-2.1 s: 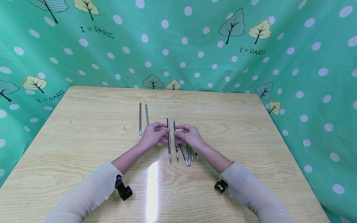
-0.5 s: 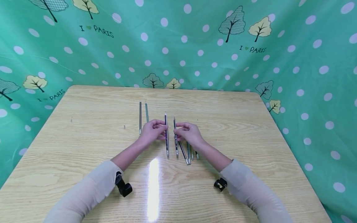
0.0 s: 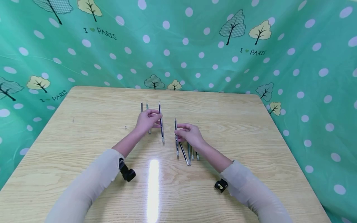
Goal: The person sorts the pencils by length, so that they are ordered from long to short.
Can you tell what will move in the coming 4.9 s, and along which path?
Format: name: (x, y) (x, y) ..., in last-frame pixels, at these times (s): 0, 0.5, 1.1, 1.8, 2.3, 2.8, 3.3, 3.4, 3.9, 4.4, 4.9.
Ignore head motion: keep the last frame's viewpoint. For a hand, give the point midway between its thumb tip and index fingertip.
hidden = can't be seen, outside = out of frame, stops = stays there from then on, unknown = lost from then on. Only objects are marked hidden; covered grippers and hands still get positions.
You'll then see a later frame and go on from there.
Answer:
black patterned pencil: (177, 138) (176, 138) (178, 137) (179, 137) (178, 134) (175, 125) (174, 120) (174, 119) (173, 116) (171, 116) (168, 117)
right hand: (173, 129) (174, 128) (175, 128) (176, 128) (175, 124) (172, 116) (171, 111) (171, 110) (170, 107) (168, 109) (164, 111)

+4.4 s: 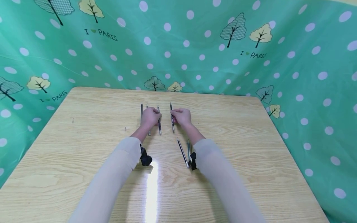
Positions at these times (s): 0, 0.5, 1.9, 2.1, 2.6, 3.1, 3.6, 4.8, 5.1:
left hand: (157, 113) (157, 113) (157, 114) (157, 113) (160, 112) (166, 121) (167, 132) (172, 138) (174, 142)
right hand: (169, 111) (165, 112) (164, 114) (165, 114) (170, 114) (178, 123) (185, 130) (189, 136) (189, 139)

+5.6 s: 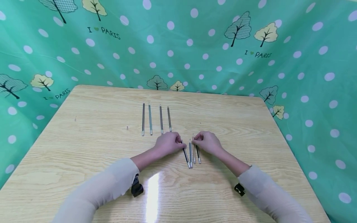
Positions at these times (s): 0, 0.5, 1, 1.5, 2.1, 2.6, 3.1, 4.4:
dark navy pencil: (185, 152) (182, 150) (178, 149) (176, 147) (176, 144) (178, 139) (178, 136) (179, 132)
beige wooden pencil: (194, 149) (193, 149) (193, 149) (196, 148) (195, 143) (193, 138) (190, 135) (187, 133)
left hand: (181, 146) (181, 143) (178, 143) (178, 139) (177, 134) (178, 129) (177, 125) (177, 120)
right hand: (191, 141) (189, 142) (190, 144) (191, 143) (192, 136) (190, 131) (187, 129) (185, 125)

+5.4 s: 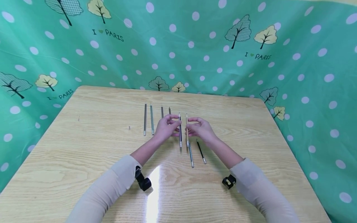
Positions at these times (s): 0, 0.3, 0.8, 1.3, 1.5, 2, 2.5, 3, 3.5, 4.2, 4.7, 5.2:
dark navy pencil: (180, 131) (181, 130) (181, 129) (180, 127) (179, 124) (180, 120) stops
beige wooden pencil: (187, 130) (188, 130) (188, 129) (189, 129) (190, 130) (192, 129) (193, 129) (195, 130) (198, 130) (197, 128) (195, 127) (192, 121)
left hand: (178, 119) (178, 119) (179, 118) (177, 116) (177, 114) (177, 111) (176, 110) (178, 111) stops
right hand: (185, 123) (185, 123) (186, 123) (187, 123) (188, 123) (189, 123) (191, 122) (193, 122) (196, 123) (196, 121) (194, 118) (190, 113)

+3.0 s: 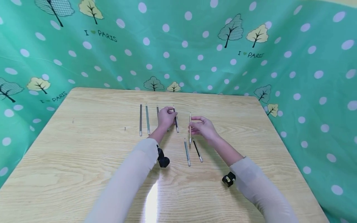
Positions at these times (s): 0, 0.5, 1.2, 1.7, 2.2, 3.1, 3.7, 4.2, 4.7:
beige wooden pencil: (190, 129) (193, 129) (193, 127) (191, 126) (187, 120) (182, 119) stops
left hand: (173, 111) (174, 112) (171, 113) (172, 114) (173, 113) (168, 123) (170, 129) (175, 136) (181, 141)
right hand: (189, 121) (191, 122) (191, 120) (189, 118) (185, 113) (179, 113) (178, 114) (189, 119) (192, 131)

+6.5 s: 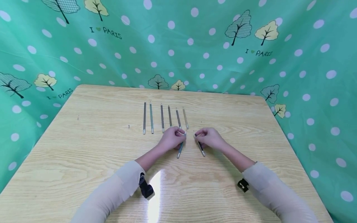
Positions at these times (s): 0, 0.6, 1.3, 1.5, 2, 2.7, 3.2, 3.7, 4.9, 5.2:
short teal pencil: (182, 144) (182, 138) (183, 138) (183, 137) (182, 137) (183, 136) (186, 131) (191, 120) (194, 119) (194, 120)
short black pencil: (199, 144) (194, 138) (192, 136) (192, 137) (190, 136) (191, 136) (194, 135) (200, 132) (206, 131) (208, 131)
left hand: (183, 137) (181, 128) (181, 127) (180, 127) (180, 127) (181, 126) (184, 121) (189, 110) (191, 111) (192, 112)
right hand: (194, 137) (191, 130) (189, 128) (189, 128) (187, 128) (188, 128) (191, 126) (198, 124) (204, 124) (206, 123)

